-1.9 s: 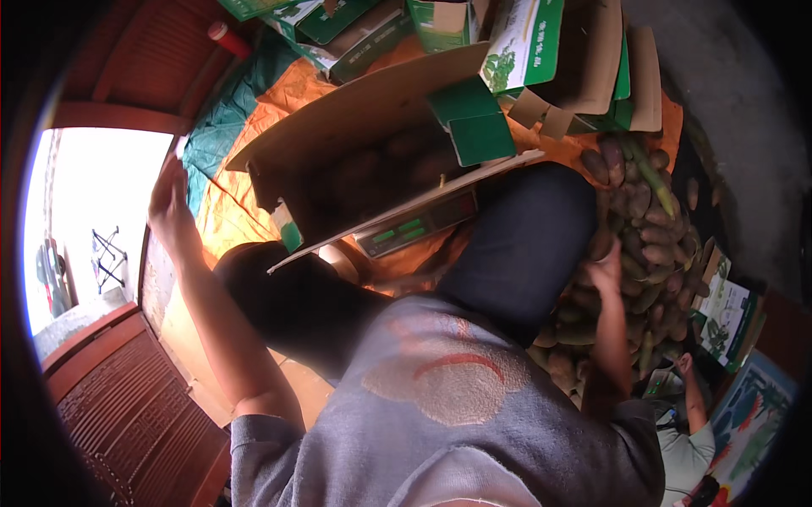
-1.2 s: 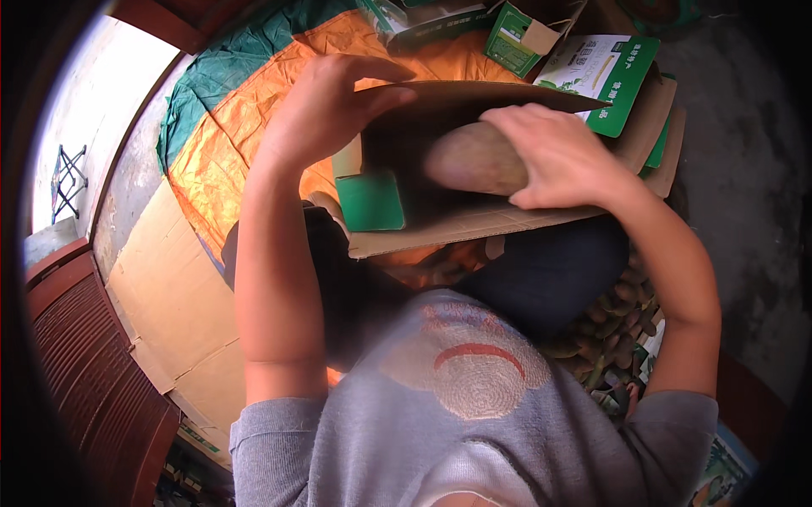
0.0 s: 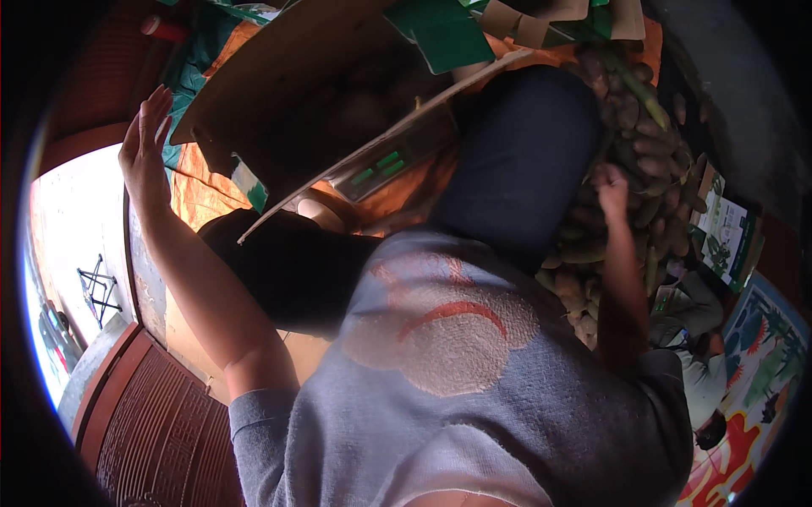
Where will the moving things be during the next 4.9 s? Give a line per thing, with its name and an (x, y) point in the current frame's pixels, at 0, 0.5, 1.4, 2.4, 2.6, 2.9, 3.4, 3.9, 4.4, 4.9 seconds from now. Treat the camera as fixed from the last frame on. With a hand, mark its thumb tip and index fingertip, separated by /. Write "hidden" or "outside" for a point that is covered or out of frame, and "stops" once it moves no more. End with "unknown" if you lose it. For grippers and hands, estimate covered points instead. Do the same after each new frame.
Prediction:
green and white cardboard radish box: (343, 114) (343, 114) (334, 84) (159, 155) (171, 244) (241, 350) (346, 405) (342, 392) (342, 392) (334, 395)
left hand: (144, 107)/(159, 92) (155, 166)/(158, 155) (225, 70)/(224, 59) (100, 241)/(102, 241) (148, 329)/(149, 324) (215, 403)/(215, 405) (306, 448)/(304, 443) (208, 388)/(192, 375) (309, 462)/(305, 471) (307, 451)/(297, 459)
right hand: (598, 166)/(600, 163) (540, 237)/(541, 237) (495, 108)/(465, 64) (115, 177)/(116, 181) (154, 276)/(156, 277) (247, 369)/(249, 364) (257, 399)/(247, 404) (477, 10)/outside outside outside

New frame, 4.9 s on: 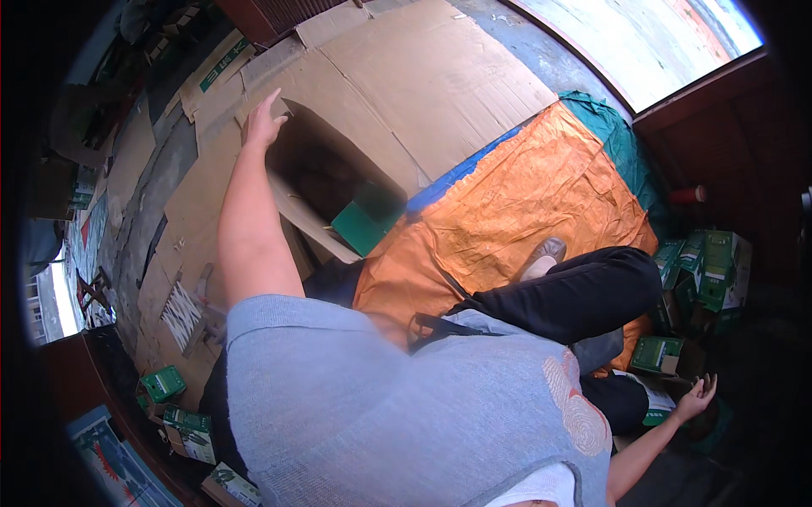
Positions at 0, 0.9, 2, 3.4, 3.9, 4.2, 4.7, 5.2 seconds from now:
green and white cardboard radish box: hidden hidden (628, 465) outside (689, 420) (667, 336) (633, 334) (634, 340)
left hand: (285, 115)/(278, 89) (289, 95)/(292, 96) (688, 326)/(694, 325) (693, 349)/(696, 355) (748, 337)/(773, 313) (693, 285)/(701, 280) (647, 295)/(651, 293) (636, 305)/(639, 303)
right hand: (705, 380)/(717, 373) (699, 378)/(709, 371) (616, 464)/(619, 466) outside unknown

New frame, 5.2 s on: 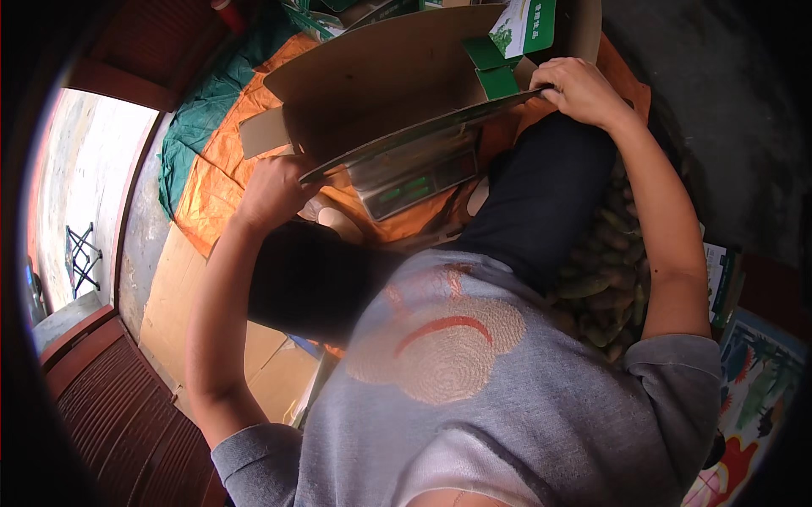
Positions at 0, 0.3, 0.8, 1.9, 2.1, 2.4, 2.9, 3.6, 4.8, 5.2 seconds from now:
stubby brownish radish: hidden hidden hidden hidden hidden (640, 157) (389, 79) hidden hidden hidden
left hand: (320, 182)/(318, 169) (326, 173)/(327, 160) (339, 166)/(339, 158) (171, 185)/(162, 141) (159, 133)/(147, 93) (252, 21)/outside (293, 62)/(290, 54) (278, 63)/(278, 67) (282, 51)/(282, 35) (220, 63)/(219, 52)
right hand: (546, 89)/(536, 83) (551, 83)/(546, 77) (641, 126)/(640, 118) (527, 261)/(526, 249) (549, 259)/(553, 234) (631, 171)/(651, 150) (418, 93)/(384, 54) (376, 162)/(357, 155) outside (622, 184)/(625, 181)

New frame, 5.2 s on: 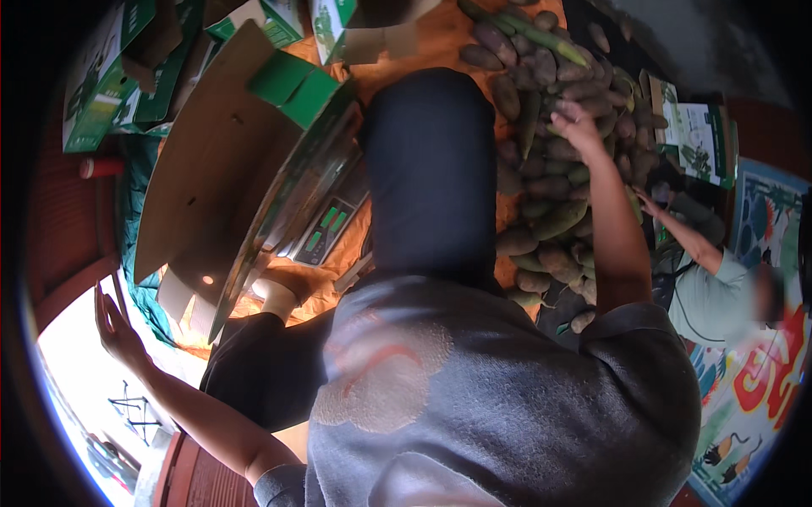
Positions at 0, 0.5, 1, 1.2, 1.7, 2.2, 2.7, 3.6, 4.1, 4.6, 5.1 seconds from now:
green and white cardboard radish box: (247, 184) (247, 184) (247, 184) (247, 184) (247, 184) (250, 198) (259, 197) (239, 187) stops
oval purple-tipped radish: (507, 171) (491, 164) (493, 130) (494, 108) outside (177, 267) (233, 224) hidden hidden hidden hidden
long tapered green radish: (528, 123) (528, 123) (528, 123) (528, 123) (528, 123) (528, 123) (528, 123) (528, 123) (524, 117) (522, 115) (550, 27)
left hand: (105, 307)/(99, 292) (126, 347)/(120, 338) (149, 323)/(144, 313) (139, 388)/(133, 378) (108, 294)/(100, 279) (139, 279)/(133, 268) (137, 289)/(138, 281) (112, 298)/(111, 280) (138, 363)/(135, 355) (148, 377)/(146, 371) (112, 341)/(106, 328)
right hand: (542, 110)/(545, 101) (486, 179)/(500, 156) (500, 176)/(512, 167) (458, 188)/(464, 178) (513, 36)/outside (225, 212)/(187, 200) (260, 209)/(239, 197) (520, 94)/(526, 77) (513, 144)/(528, 142) (512, 138)/(520, 138) (564, 64)/(550, 53)

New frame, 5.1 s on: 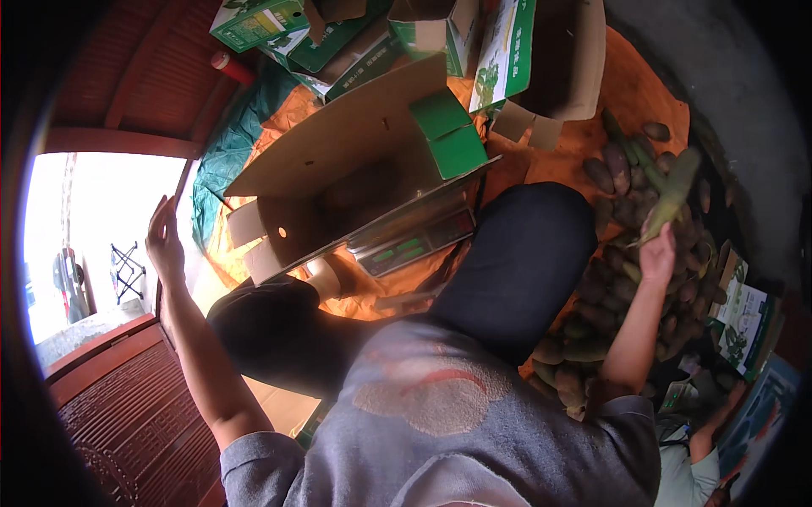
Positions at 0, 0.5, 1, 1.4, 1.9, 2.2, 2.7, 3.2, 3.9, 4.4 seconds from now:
green and white cardboard radish box: (355, 171) (355, 171) (363, 191) (368, 192) (359, 203) (365, 180) stops
long tapered green radish: (674, 190) outside (309, 179) (377, 208) hidden hidden hidden hidden hidden hidden
reddish-brown radish: (545, 347) (545, 347) (545, 347) (545, 347) (545, 347) (545, 347) (545, 347) (534, 344) (593, 284) (644, 219)
left hand: (169, 213)/(170, 199) (210, 168)/(213, 151) (233, 192)/(238, 180) (231, 195)/(236, 188) (240, 193)/(242, 181) (199, 176)/(212, 160) (166, 212)/(172, 200) (177, 255)/(178, 244) (173, 253)/(172, 241) (181, 187)/(183, 170)

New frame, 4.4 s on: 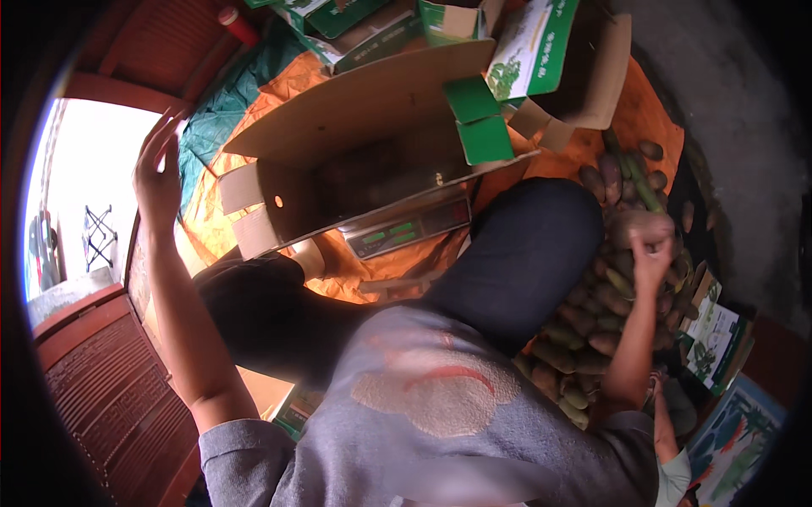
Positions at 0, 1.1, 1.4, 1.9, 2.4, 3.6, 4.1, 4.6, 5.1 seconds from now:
green and white cardboard radish box: (374, 152) (377, 173) (378, 157) (378, 157) (378, 157) (378, 157) (373, 167) (371, 172) (384, 161)
reddish-brown radish: (638, 228) (383, 152) (413, 157) stops
plump green radish: hidden hidden hidden hidden hidden (685, 183) (305, 140) (317, 166) hidden
left hand: (173, 136)/(179, 117) (249, 149)/(253, 140) (254, 143)/(262, 129) (201, 118)/(206, 104) (163, 201)/(164, 186) (214, 115)/(216, 86) (247, 140)/(254, 125) (248, 141)/(256, 129) (249, 131)/(261, 113)
right hand: (633, 233)/(653, 221) (370, 158)/(346, 147) (644, 86)/(633, 44) (537, 301)/(544, 291) (486, 308)/(496, 304) (677, 186)/(694, 174) (331, 169)/(314, 114) (343, 173)/(332, 153) (668, 198)/(669, 186)

